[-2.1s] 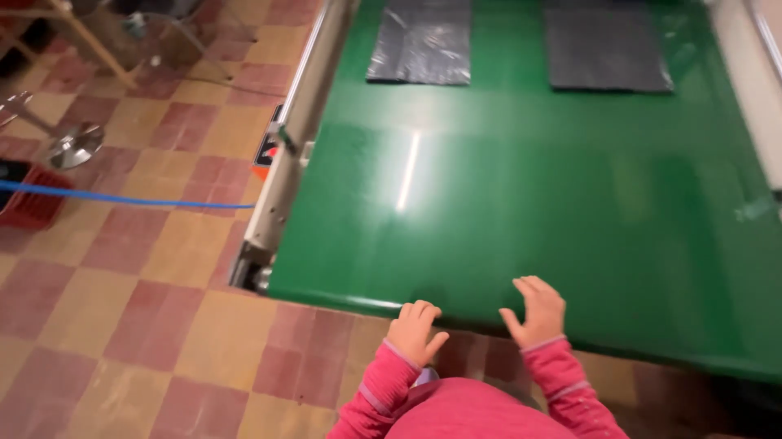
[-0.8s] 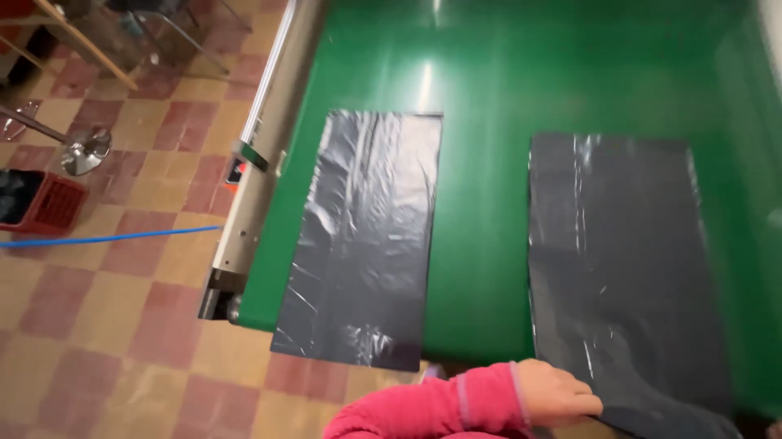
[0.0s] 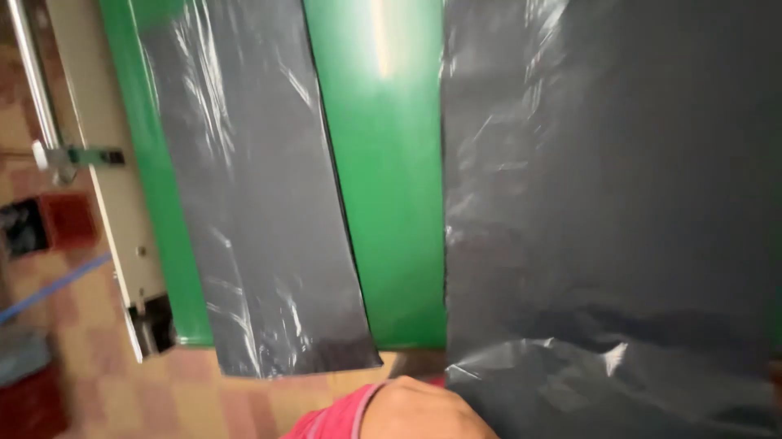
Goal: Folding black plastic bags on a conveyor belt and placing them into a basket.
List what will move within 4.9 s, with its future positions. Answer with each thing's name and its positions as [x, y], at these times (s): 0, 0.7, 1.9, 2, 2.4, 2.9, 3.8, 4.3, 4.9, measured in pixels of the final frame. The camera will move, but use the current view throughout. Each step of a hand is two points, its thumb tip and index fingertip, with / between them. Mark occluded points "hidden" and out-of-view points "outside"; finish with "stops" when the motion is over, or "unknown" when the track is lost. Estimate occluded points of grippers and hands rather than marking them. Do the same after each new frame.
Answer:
black plastic bag: [611, 219] [538, 147] [548, 221] [549, 232] [547, 205] [623, 251] stops
black plastic bag: [263, 189] [263, 189] [263, 189] [263, 189] [263, 189] [263, 189] [354, 226] [364, 194] [363, 222]
left hand: outside [458, 64]/[448, 54] [465, 247]/[466, 243] [475, 264]/[474, 258] [521, 163]/[514, 180] [405, 313]/[373, 277] [262, 193]/[255, 186] [309, 163]/[294, 150] [293, 239]/[277, 208]

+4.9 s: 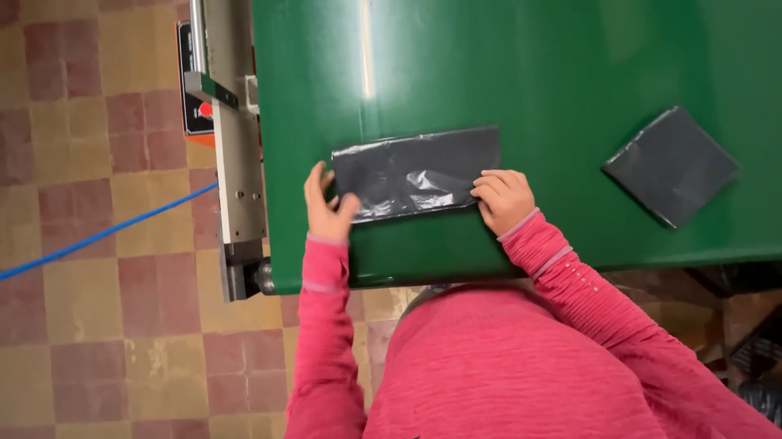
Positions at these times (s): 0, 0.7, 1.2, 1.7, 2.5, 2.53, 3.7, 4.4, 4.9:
black plastic bag: [671, 166] [671, 166] [671, 166] [637, 157] outside outside hidden hidden hidden
black plastic bag: [415, 174] [446, 180] [536, 197] [633, 150] outside outside outside outside hidden
black plastic bag: hidden hidden hidden hidden hidden hidden [661, 251] [661, 251] [676, 264]
left hand: [348, 194]/[327, 165] [403, 158]/[409, 169] [529, 203]/[515, 192] [629, 124]/[602, 118] outside outside [522, 342]/[527, 324] [524, 301]/[537, 253] [550, 294]/[548, 283]
right hand: [483, 196]/[476, 189] [474, 204]/[470, 196] [554, 210]/[573, 198] [663, 168]/[724, 149] outside outside [553, 316]/[583, 288] [569, 294]/[609, 250] [723, 285]/[726, 276]

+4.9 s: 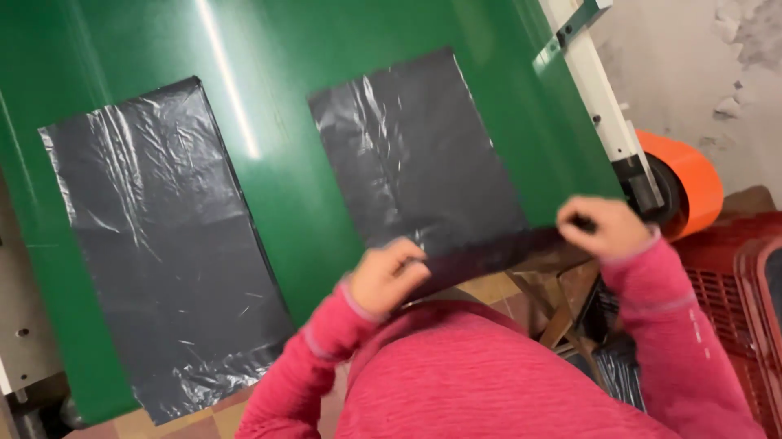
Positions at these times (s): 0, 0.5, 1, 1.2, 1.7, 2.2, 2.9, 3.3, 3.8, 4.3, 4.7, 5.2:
black plastic bag: [422, 171] [410, 135] [410, 124] [399, 145] [417, 156] [446, 171] [442, 196] [527, 182] stops
black plastic bag: [165, 250] [165, 250] [165, 250] [165, 250] [165, 250] [165, 250] [165, 250] [184, 253] [258, 260] [280, 210] stops
left hand: [422, 267]/[419, 259] [314, 100]/[306, 102] [323, 131]/[356, 131] [283, 178]/[328, 157] [377, 214]/[350, 184] [421, 171]/[419, 186] [372, 222]/[353, 209] [235, 367]/[214, 350] [208, 345]/[201, 339] [183, 174]/[170, 174] [186, 211]/[227, 207] [212, 248]/[176, 225]
right hand: [559, 226]/[559, 218] [423, 56]/[422, 51] [416, 86]/[414, 76] [455, 151]/[450, 145] [467, 187]/[462, 176] [436, 227]/[424, 211] [441, 249]/[454, 238] [311, 340]/[277, 338] [372, 293]/[369, 286] [297, 141]/[296, 125] [281, 156]/[274, 144] [348, 228]/[337, 222]

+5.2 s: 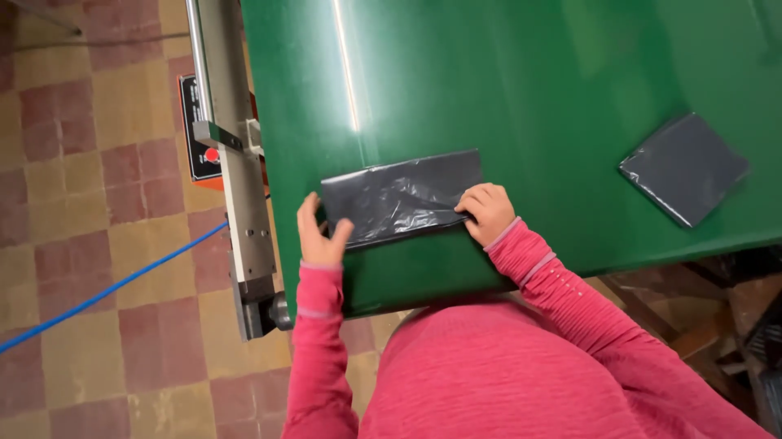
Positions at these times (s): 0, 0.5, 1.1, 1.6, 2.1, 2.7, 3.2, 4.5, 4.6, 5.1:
black plastic bag: [684, 168] [684, 168] [684, 168] [684, 168] [681, 178] [699, 215] outside hidden hidden hidden
black plastic bag: [403, 198] [453, 211] [468, 196] [467, 211] [715, 175] [730, 220] outside outside stops
left hand: [343, 221]/[315, 197] [432, 263]/[429, 258] [454, 181]/[437, 175] [463, 197]/[448, 196] [681, 137]/[657, 135] [725, 195]/[726, 178] outside [536, 316]/[535, 278] [535, 315]/[535, 276] [554, 307]/[555, 296]
right hand: [468, 215]/[461, 208] [440, 272]/[426, 261] [489, 208]/[483, 199] [484, 223]/[503, 208] [720, 189]/[777, 176] [732, 207]/outside outside [567, 314]/[600, 267] [570, 314]/[601, 268] [656, 290]/[670, 260]

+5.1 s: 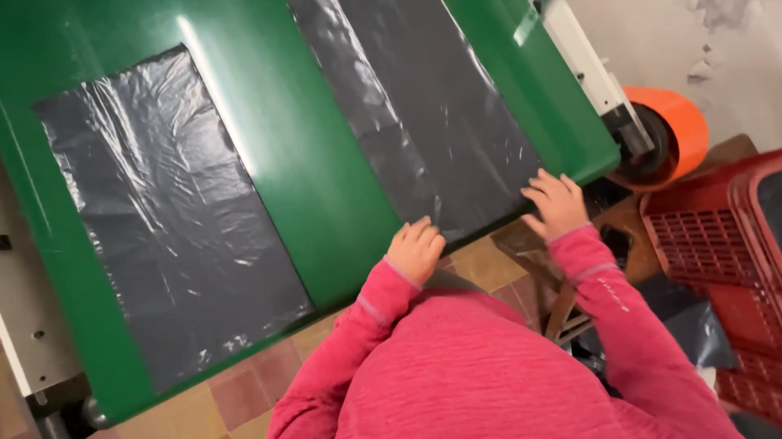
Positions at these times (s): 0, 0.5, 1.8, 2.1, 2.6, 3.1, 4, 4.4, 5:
black plastic bag: [415, 110] [460, 1] [433, 28] outside [374, 3] outside [399, 73] [406, 89] [478, 66]
left hand: [440, 254]/[438, 242] [458, 248]/[441, 189] [429, 228]/[426, 201] [329, 78]/[326, 67] outside/[287, 1] [264, 33]/[307, 34] [383, 106]/[382, 106] [378, 74]/[359, 82] [262, 334]/[223, 296]
right hand: [523, 220]/[525, 188] [537, 204]/[524, 153] [525, 156]/[512, 143] [457, 7]/[449, 0] outside [423, 12]/[416, 0] [409, 136]/[397, 122] [429, 94]/[423, 91] [345, 298]/[308, 269]

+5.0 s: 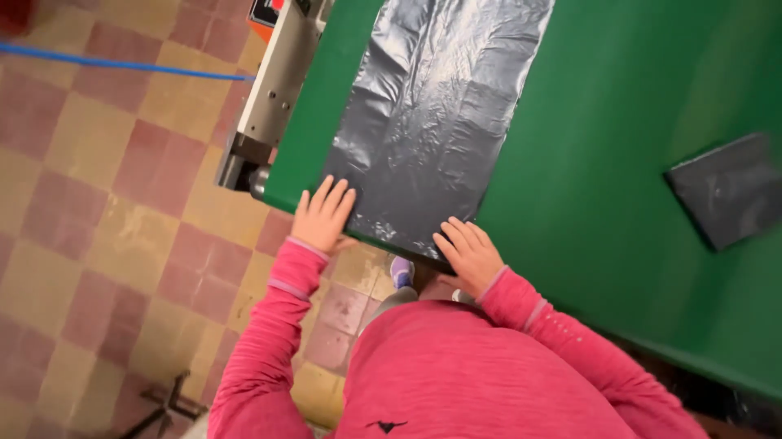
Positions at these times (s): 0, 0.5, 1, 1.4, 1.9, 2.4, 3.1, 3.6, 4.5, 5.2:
black plastic bag: [727, 191] [727, 191] [727, 191] [727, 191] [727, 191] [727, 191] [727, 191] [704, 137] outside hidden
black plastic bag: [434, 116] [469, 103] [478, 80] [487, 64] [492, 79] [540, 116] [635, 148] [759, 131] outside outside
left hand: [356, 243]/[356, 192] [373, 169]/[371, 161] outside [438, 6]/[445, 22] [436, 98]/[429, 60] [505, 85]/[502, 114] [618, 115]/[620, 103] [749, 112]/[723, 86] [668, 322]/[684, 313] [610, 315]/[653, 291]
right hand: [441, 276]/[436, 230] [509, 215]/[511, 207] [551, 3]/outside [540, 27]/[545, 6] [534, 120]/[532, 106] [521, 163]/[519, 153] [631, 163]/[662, 165] [768, 147]/outside outside [672, 360]/[740, 365]

